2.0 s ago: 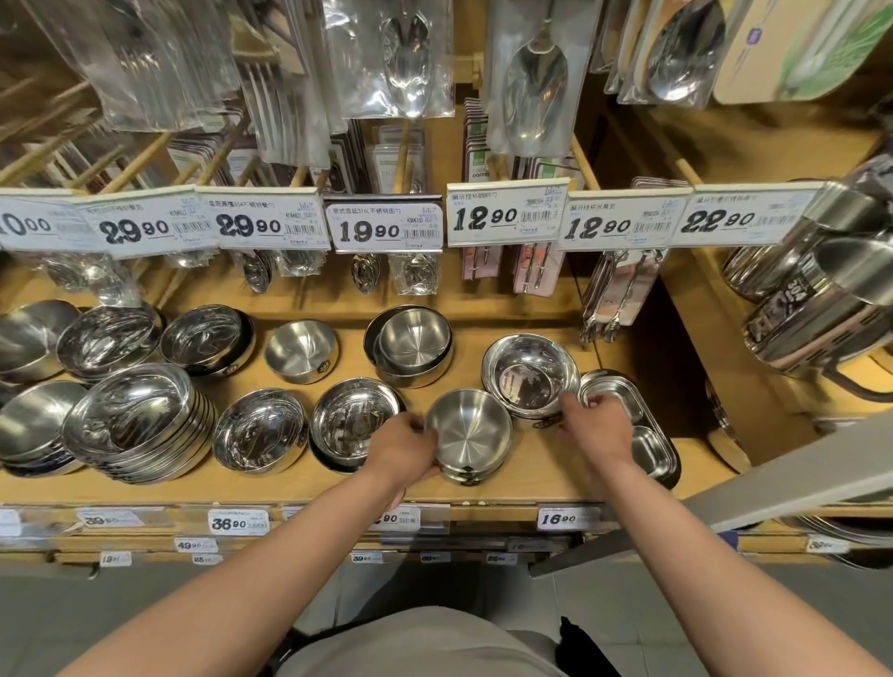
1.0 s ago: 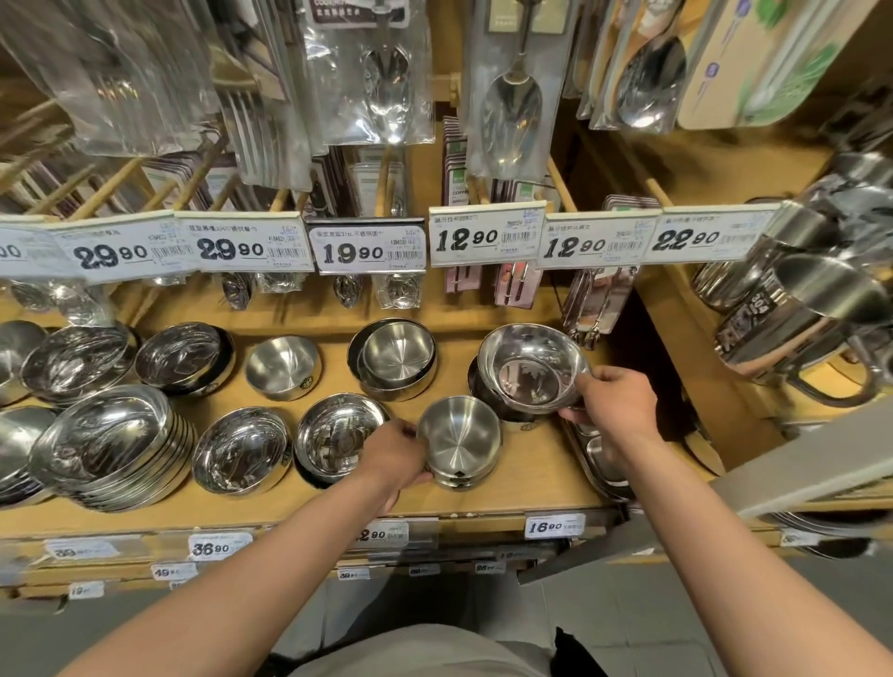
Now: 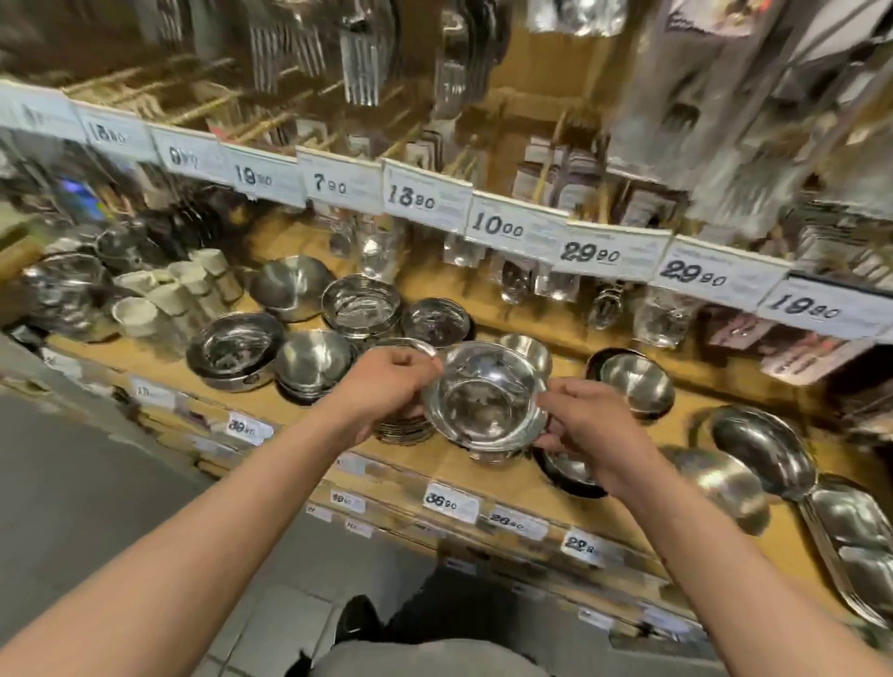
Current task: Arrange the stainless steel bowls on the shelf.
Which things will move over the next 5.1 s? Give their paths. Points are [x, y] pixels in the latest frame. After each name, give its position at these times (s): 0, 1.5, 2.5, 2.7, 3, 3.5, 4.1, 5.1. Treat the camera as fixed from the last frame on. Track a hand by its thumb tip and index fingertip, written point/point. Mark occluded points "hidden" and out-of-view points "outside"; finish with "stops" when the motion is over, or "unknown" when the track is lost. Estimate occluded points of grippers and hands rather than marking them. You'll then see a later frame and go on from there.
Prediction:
shiny wide-rimmed steel bowl: [484, 398] [399, 370] stops
small brushed steel bowl: [313, 359] [313, 359] [313, 359] [313, 359] [313, 359] [313, 359] [308, 354] [337, 335]
left hand: [436, 369]/[437, 384] [357, 349]/[365, 351] [227, 334]/[235, 344] [233, 359]/[240, 357] [233, 387]/[239, 377] [298, 370]/[281, 383] [290, 355]/[282, 359] [300, 339]/[314, 333]
right hand: [530, 398]/[526, 396] [432, 386]/[421, 372] [439, 384]/[443, 369] [431, 382]/[430, 365] [425, 391]/[415, 378] [495, 441]/[489, 424] [498, 441]/[491, 430] [544, 359]/[548, 368]

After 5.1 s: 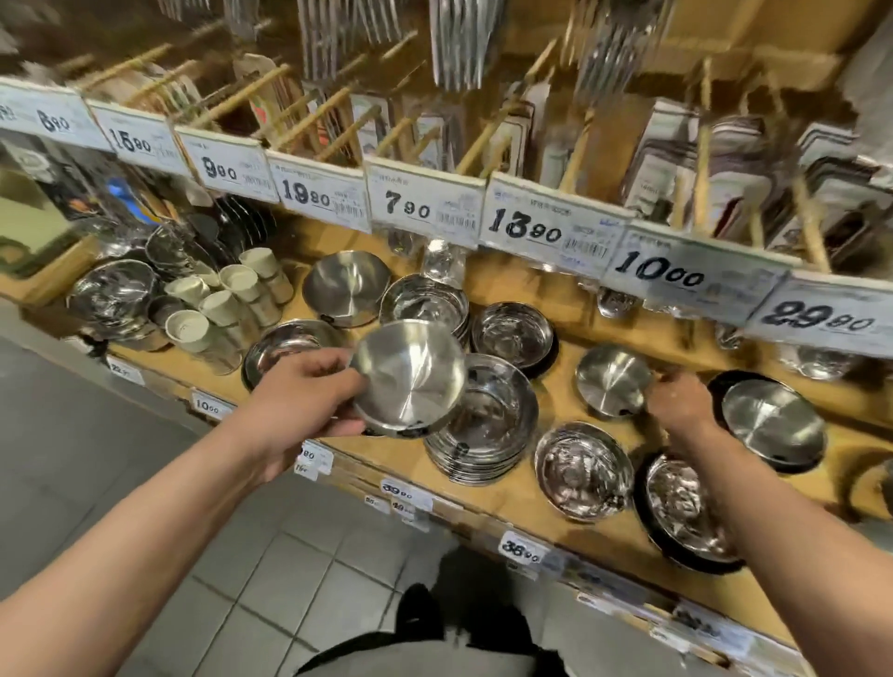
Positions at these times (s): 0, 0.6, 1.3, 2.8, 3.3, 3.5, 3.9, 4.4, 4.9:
small brushed steel bowl: [407, 375] [516, 402] [831, 508] outside outside outside outside outside outside
small brushed steel bowl: [614, 381] [657, 392] outside outside stops
left hand: [365, 383]/[382, 377] [463, 401]/[478, 394] [755, 479]/[754, 462] outside [886, 531]/[872, 530] [882, 531]/[865, 533] [890, 526]/[867, 539] outside [883, 505]/[886, 527]
right hand: [645, 383]/[649, 392] [684, 417]/[684, 408] outside outside outside outside outside outside outside

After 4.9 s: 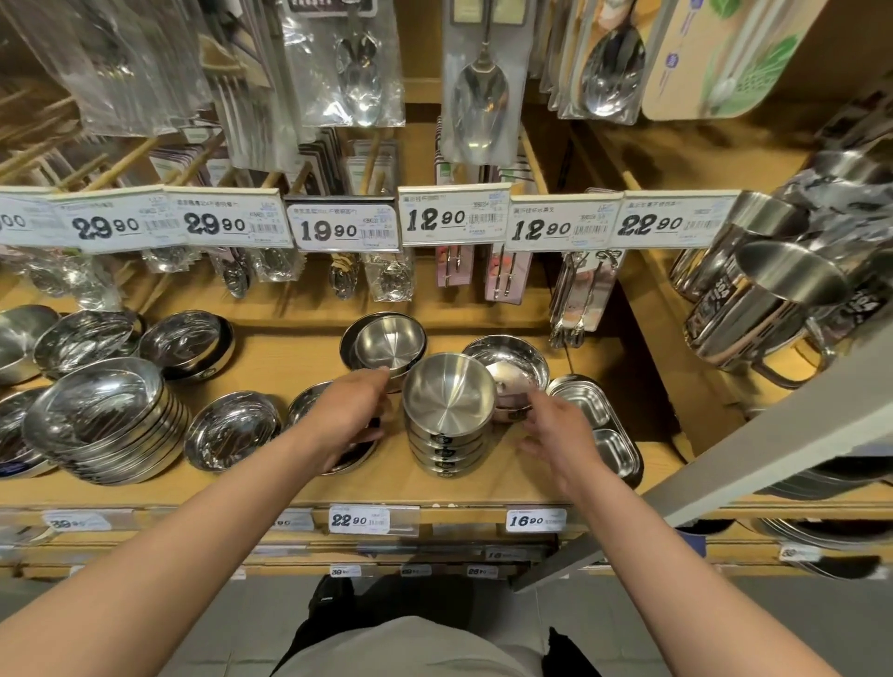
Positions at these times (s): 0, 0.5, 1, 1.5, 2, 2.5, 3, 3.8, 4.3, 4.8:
small brushed steel bowl: [388, 343] [388, 343] [388, 343] [388, 343] [394, 344] [386, 344] [340, 373] [458, 375] [456, 378] [452, 393]
large polished steel bowl: [505, 371] [505, 371] [504, 355] [553, 382] [573, 392] [566, 377] [565, 359] [574, 345] [573, 336] [551, 327]
left hand: [386, 365]/[400, 381] [342, 375]/[354, 380] [342, 362]/[352, 360] [370, 350]/[368, 358] [362, 350]/[358, 345] [360, 320]/[356, 327] [299, 362]/[307, 366] [416, 359]/[424, 361] [418, 355]/[433, 360] [401, 338]/[407, 352]
right hand: [527, 389]/[518, 401] [511, 398]/[512, 414] [519, 379]/[520, 391] [573, 406]/[565, 419] [591, 435]/[582, 444] [586, 420]/[576, 426] [585, 396]/[573, 408] [597, 394]/[579, 406] [598, 380]/[581, 392] [585, 370]/[569, 381]

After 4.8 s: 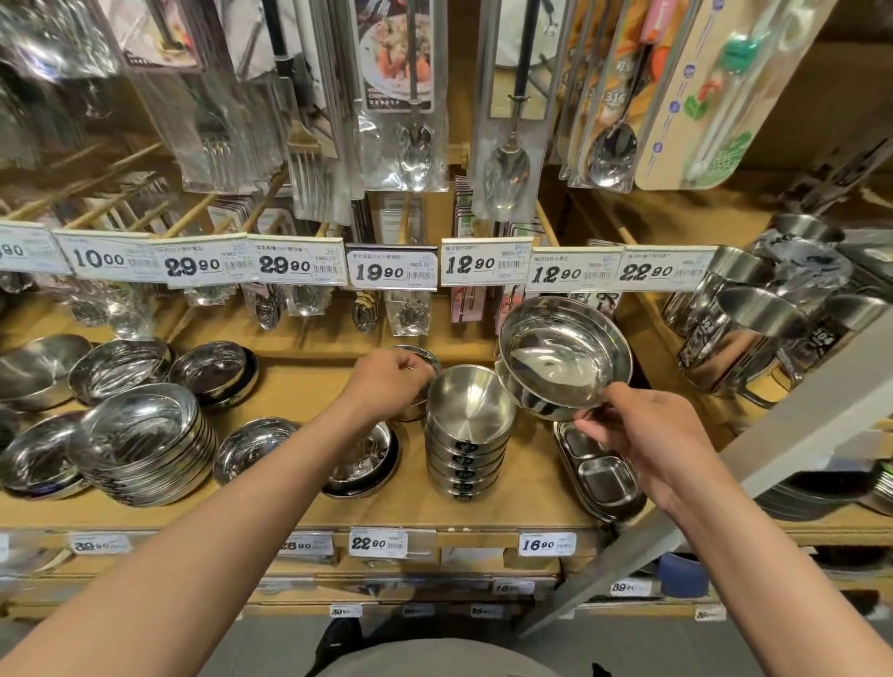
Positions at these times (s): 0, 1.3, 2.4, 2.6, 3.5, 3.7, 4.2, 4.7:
large polished steel bowl: [562, 357] [39, 444] outside outside outside outside outside [6, 424]
left hand: [427, 367]/[432, 380] outside outside outside outside outside outside outside
right hand: [594, 395]/[580, 404] [74, 461]/[104, 450] outside/[4, 393] outside outside outside/[10, 417] outside outside

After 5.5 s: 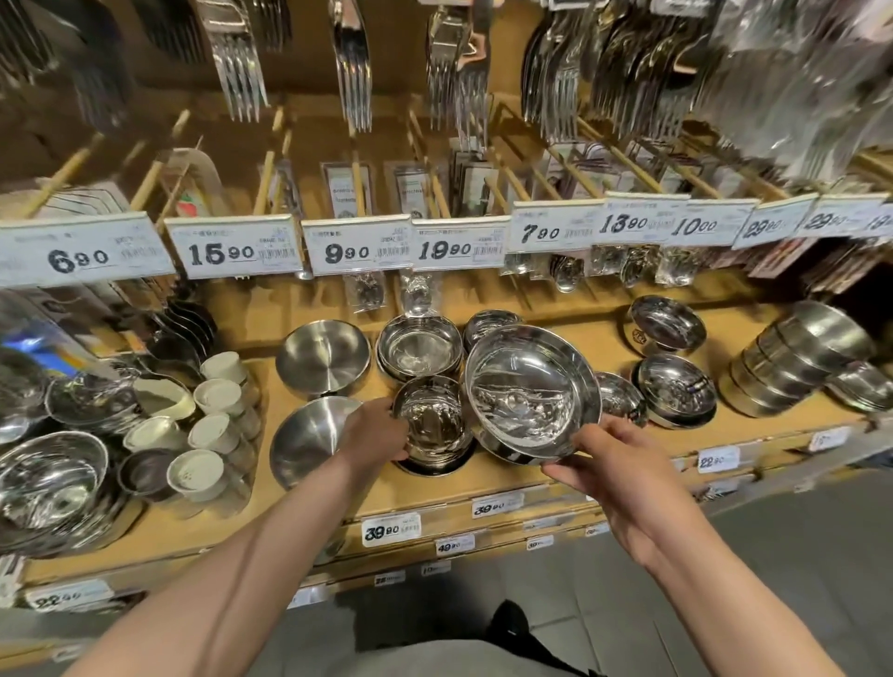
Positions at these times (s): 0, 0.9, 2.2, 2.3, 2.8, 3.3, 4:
large polished steel bowl: [530, 392] [514, 373] [521, 377] [520, 378] [517, 360] [435, 396] [313, 444]
medium polished steel bowl: [431, 417] [413, 406] [430, 425] [430, 425] [370, 388] [281, 382] [143, 429]
medium polished steel bowl: [434, 449] [414, 439] [430, 455] [430, 455] [387, 419] [293, 417] [165, 471]
left hand: [405, 421]/[412, 419] [373, 415]/[374, 416] [395, 431]/[393, 422] [394, 433]/[395, 425] [338, 421]/[344, 409] [249, 431]/[249, 410] [113, 495]/[79, 478]
right hand: [560, 434]/[555, 422] [546, 418]/[541, 409] [550, 420]/[545, 411] [548, 421]/[544, 411] [548, 404]/[541, 400] [465, 430]/[459, 425] [339, 435]/[346, 439]

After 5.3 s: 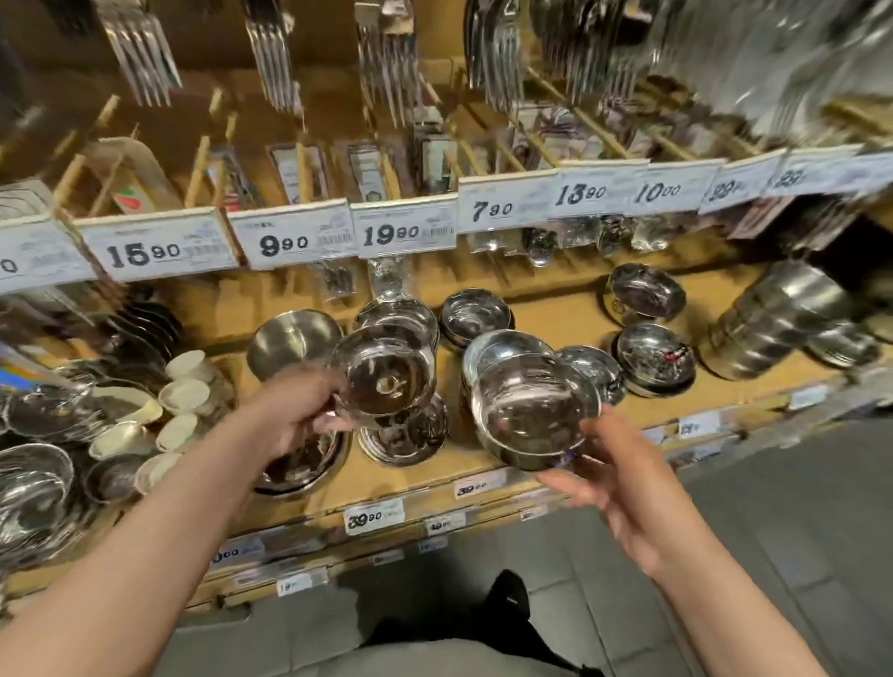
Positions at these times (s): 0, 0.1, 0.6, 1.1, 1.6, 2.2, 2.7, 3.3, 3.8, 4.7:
medium polished steel bowl: [382, 374] [395, 394] [398, 402] [563, 372] [590, 399] [433, 431] [513, 407] [603, 351] [620, 343] [603, 356]
medium polished steel bowl: [534, 409] [572, 405] [639, 397] [809, 391] [760, 404] [643, 360] [598, 363] [599, 379] [599, 392] [599, 392]
left hand: [353, 391]/[356, 393] [370, 395]/[370, 404] [364, 410]/[369, 411] [532, 378]/[537, 378] [564, 395]/[571, 408] [401, 450]/[411, 453] [482, 416]/[490, 416] [556, 332]/[562, 346] [582, 346]/[595, 358] [594, 351]/[560, 349]
right hand: [573, 424]/[555, 412] [611, 421]/[588, 417] [681, 413]/[656, 413] [842, 416]/[863, 422] [799, 423]/[786, 415] [678, 369]/[670, 370] [624, 375]/[623, 378] [662, 375]/[658, 382] [744, 422]/[744, 418] [773, 405]/[766, 407]

